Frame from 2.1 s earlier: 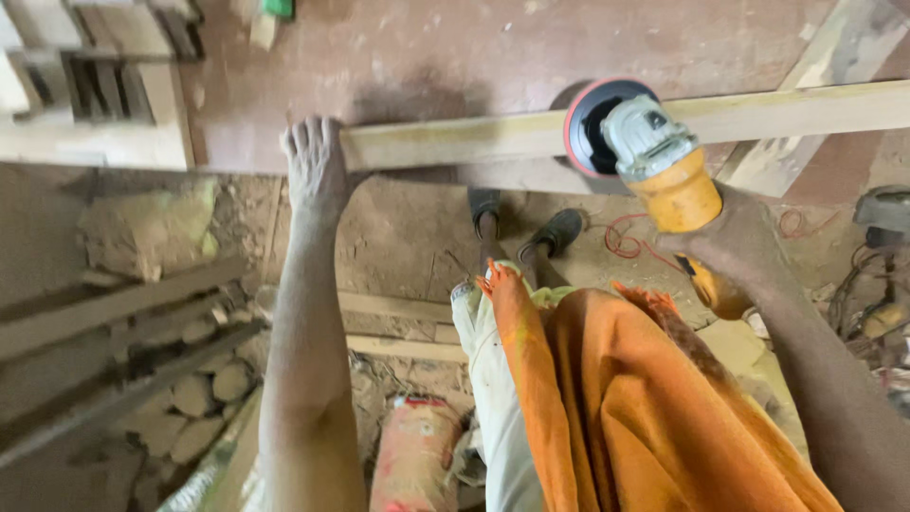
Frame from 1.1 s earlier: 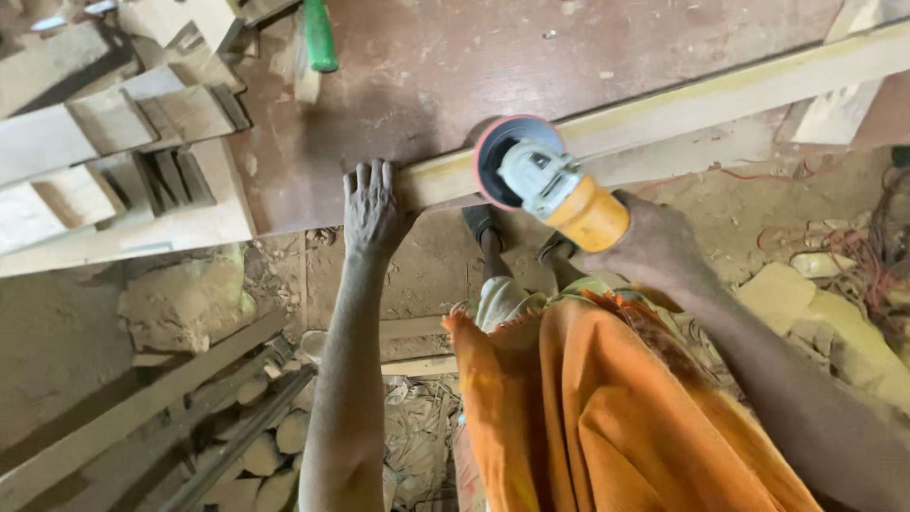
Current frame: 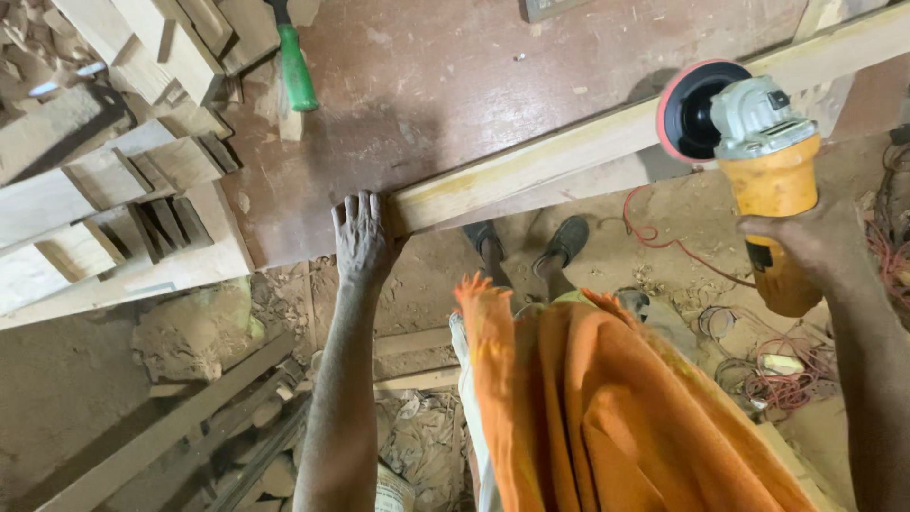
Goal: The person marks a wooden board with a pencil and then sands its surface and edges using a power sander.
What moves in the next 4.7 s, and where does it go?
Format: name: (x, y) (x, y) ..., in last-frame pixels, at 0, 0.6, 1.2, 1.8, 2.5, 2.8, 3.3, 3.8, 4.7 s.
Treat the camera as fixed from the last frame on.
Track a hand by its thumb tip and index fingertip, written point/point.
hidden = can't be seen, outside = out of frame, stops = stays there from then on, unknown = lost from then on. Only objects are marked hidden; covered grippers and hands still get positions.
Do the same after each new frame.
yellow power sander with round disc: (765, 164) (538, 239) (611, 231) (648, 212) (657, 199) (750, 177) (816, 141) (690, 178) (706, 128)
long pale wooden board: (647, 125) (611, 143) (631, 133) (634, 135) (650, 127) (648, 133) (652, 119) (626, 133) (626, 108)
left hand: (407, 233)/(382, 196) (406, 238)/(379, 198) (405, 235)/(380, 196) (408, 235)/(379, 196) (409, 233)/(382, 195) (408, 234)/(380, 194) (412, 227)/(384, 184) (416, 226)/(377, 185) (456, 209)/(414, 165)
right hand: (741, 229)/(765, 207) (561, 292)/(580, 246) (621, 292)/(647, 245) (649, 277)/(668, 236) (652, 261)/(678, 218) (738, 239)/(766, 211) (789, 195)/(811, 177) (680, 241)/(694, 212) (697, 192)/(719, 157)

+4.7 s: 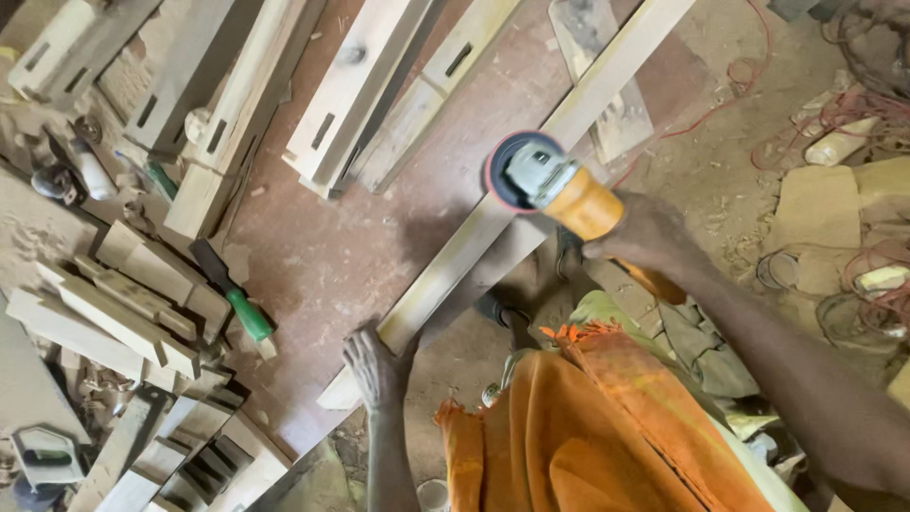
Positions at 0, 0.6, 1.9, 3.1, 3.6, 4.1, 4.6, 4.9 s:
yellow power sander with round disc: (572, 196) (718, 89) (635, 155) (667, 140) (769, 77) (780, 92) (695, 162) (639, 204)
long pale wooden board: (519, 188) (534, 193) (547, 194) (535, 193) (536, 194) (551, 193) stops
left hand: (419, 334)/(371, 317) (441, 313)/(401, 295) (449, 316)/(399, 296) (443, 316)/(400, 300) (443, 315)/(400, 299) (451, 315)/(404, 297) (454, 312)/(408, 293) (452, 316)/(409, 291)
right hand: (588, 253)/(598, 210) (723, 157)/(733, 116) (659, 212)/(653, 176) (675, 203)/(690, 169) (770, 140)/(787, 109) (785, 159)/(800, 126) (717, 224)/(719, 186) (667, 258)/(667, 213)

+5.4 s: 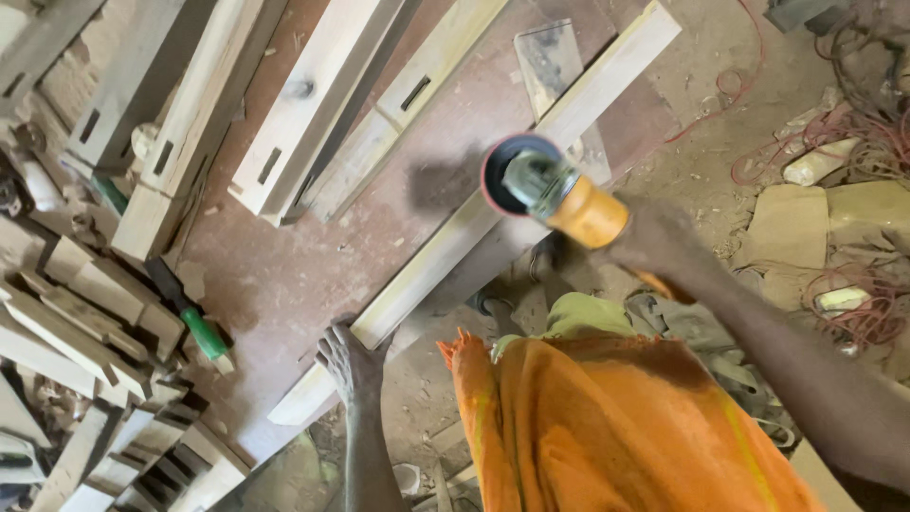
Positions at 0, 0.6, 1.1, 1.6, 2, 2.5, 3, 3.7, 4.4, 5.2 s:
yellow power sander with round disc: (573, 203) (670, 98) (565, 202) (497, 264) (538, 260) (713, 122) (687, 127) (551, 211) (702, 91) (550, 212)
long pale wooden board: (479, 213) (489, 205) (493, 212) (483, 211) (484, 215) (496, 208) (497, 204) (488, 205) (483, 207) (480, 215)
left hand: (394, 333)/(350, 320) (393, 333)/(348, 315) (399, 331)/(354, 311) (397, 330)/(351, 312) (393, 334)/(346, 316) (401, 328)/(354, 307) (403, 326)/(355, 306) (393, 324)/(346, 306) (395, 321)/(347, 298) (397, 325)/(324, 304)
right hand: (584, 266)/(591, 223) (679, 163)/(692, 130) (572, 260)/(579, 222) (524, 318)/(528, 265) (562, 315)/(576, 265) (718, 190)/(736, 167) (695, 193)/(707, 162) (572, 268)/(578, 224) (706, 150)/(720, 120) (574, 267)/(577, 231)

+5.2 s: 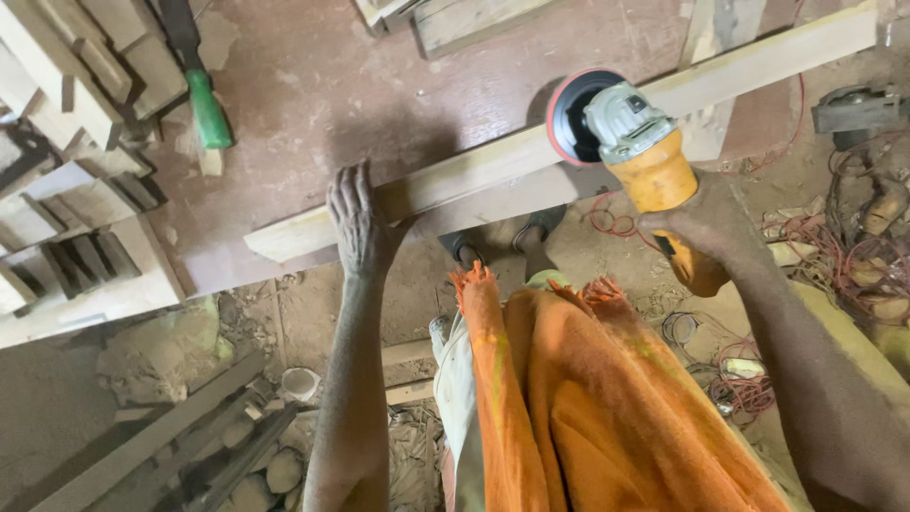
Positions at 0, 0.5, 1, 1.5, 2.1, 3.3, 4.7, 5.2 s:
yellow power sander with round disc: (643, 161) (477, 211) (439, 225) (604, 193) (789, 139) (645, 206) (874, 247) (877, 235)
long pale wooden board: (566, 137) (539, 150) (535, 149) (563, 132) (551, 138) (560, 115) (543, 93) (575, 92)
left hand: (419, 219)/(358, 159) (299, 257)/(233, 228) (296, 265)/(242, 231) (308, 261)/(227, 230) (319, 237)/(216, 234) (418, 203)/(376, 154) (488, 150)/(465, 102) (521, 177)/(444, 137)
right hand: (642, 224)/(656, 192) (497, 270)/(509, 226) (471, 284)/(467, 210) (609, 256)/(636, 216) (766, 197)/(790, 183) (629, 263)/(651, 224) (832, 290)/(847, 281) (834, 282)/(846, 268)

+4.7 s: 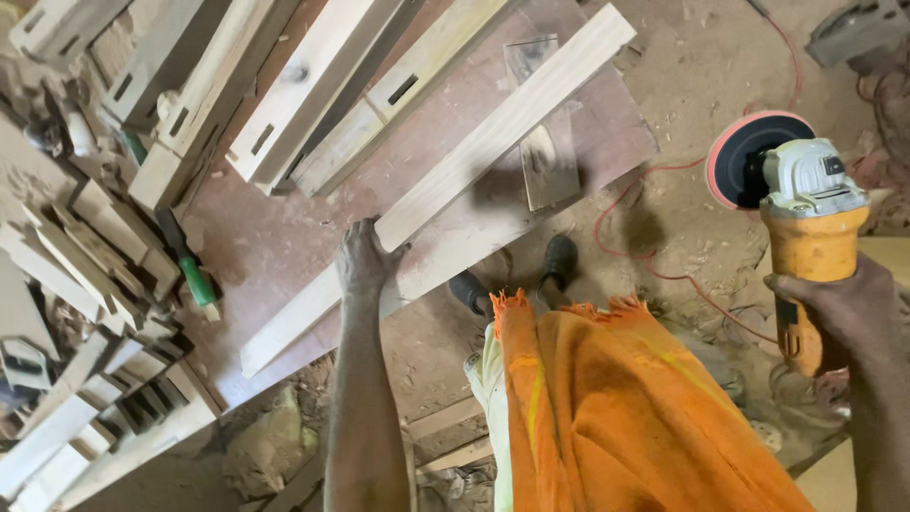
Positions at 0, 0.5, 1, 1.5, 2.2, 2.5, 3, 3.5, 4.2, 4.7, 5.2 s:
yellow power sander with round disc: (808, 230) (801, 220) (685, 177) (580, 139) (618, 86) (593, 100) (542, 137) (481, 201) (635, 101) (742, 49) (619, 135)
long pale wooden board: (438, 188) (459, 181) (445, 186) (437, 192) (437, 191) (438, 189) (436, 194) (435, 196) (437, 200) (454, 194) (445, 203)
left hand: (406, 247)/(376, 218) (439, 260)/(363, 252) (402, 259)/(358, 236) (396, 262)/(353, 241) (398, 262)/(351, 243) (398, 261)/(351, 243) (397, 264)/(352, 242) (398, 265)/(354, 241) (402, 265)/(357, 243) stops
right hand: (776, 285)/(797, 270) (771, 277)/(786, 258) (681, 243)/(700, 205) (584, 204)/(615, 159) (631, 158)/(645, 135) (608, 170)/(614, 144) (563, 202)/(570, 168) (512, 259)/(530, 216) (643, 169)/(677, 144) (735, 119)/(778, 106) (625, 197)/(646, 168)

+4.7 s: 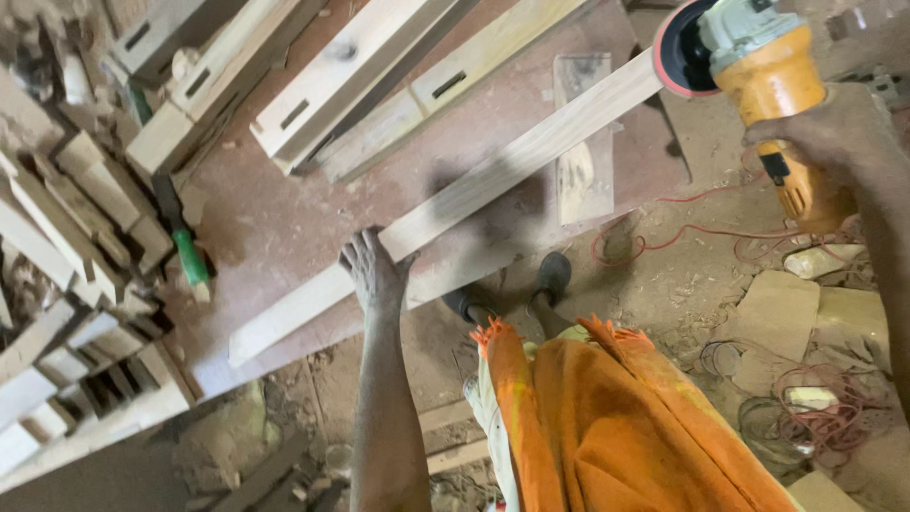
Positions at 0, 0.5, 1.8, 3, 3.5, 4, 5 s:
yellow power sander with round disc: (765, 78) (649, 145) (367, 306) (625, 169) (637, 153) (471, 259) (418, 284)
long pale wooden board: (476, 188) (467, 196) (435, 213) (474, 190) (459, 193) (445, 212) (439, 204)
left hand: (417, 255)/(376, 227) (419, 255)/(378, 226) (293, 347)/(251, 330) (293, 348)/(253, 320) (294, 344)/(253, 319) (300, 346)/(253, 323) (293, 341)/(248, 321)
right hand: (753, 142)/(791, 135) (651, 205)/(669, 180) (391, 359)/(397, 313) (617, 224)/(641, 201) (628, 210)/(640, 182) (479, 314)/(491, 279) (436, 342)/(459, 298)

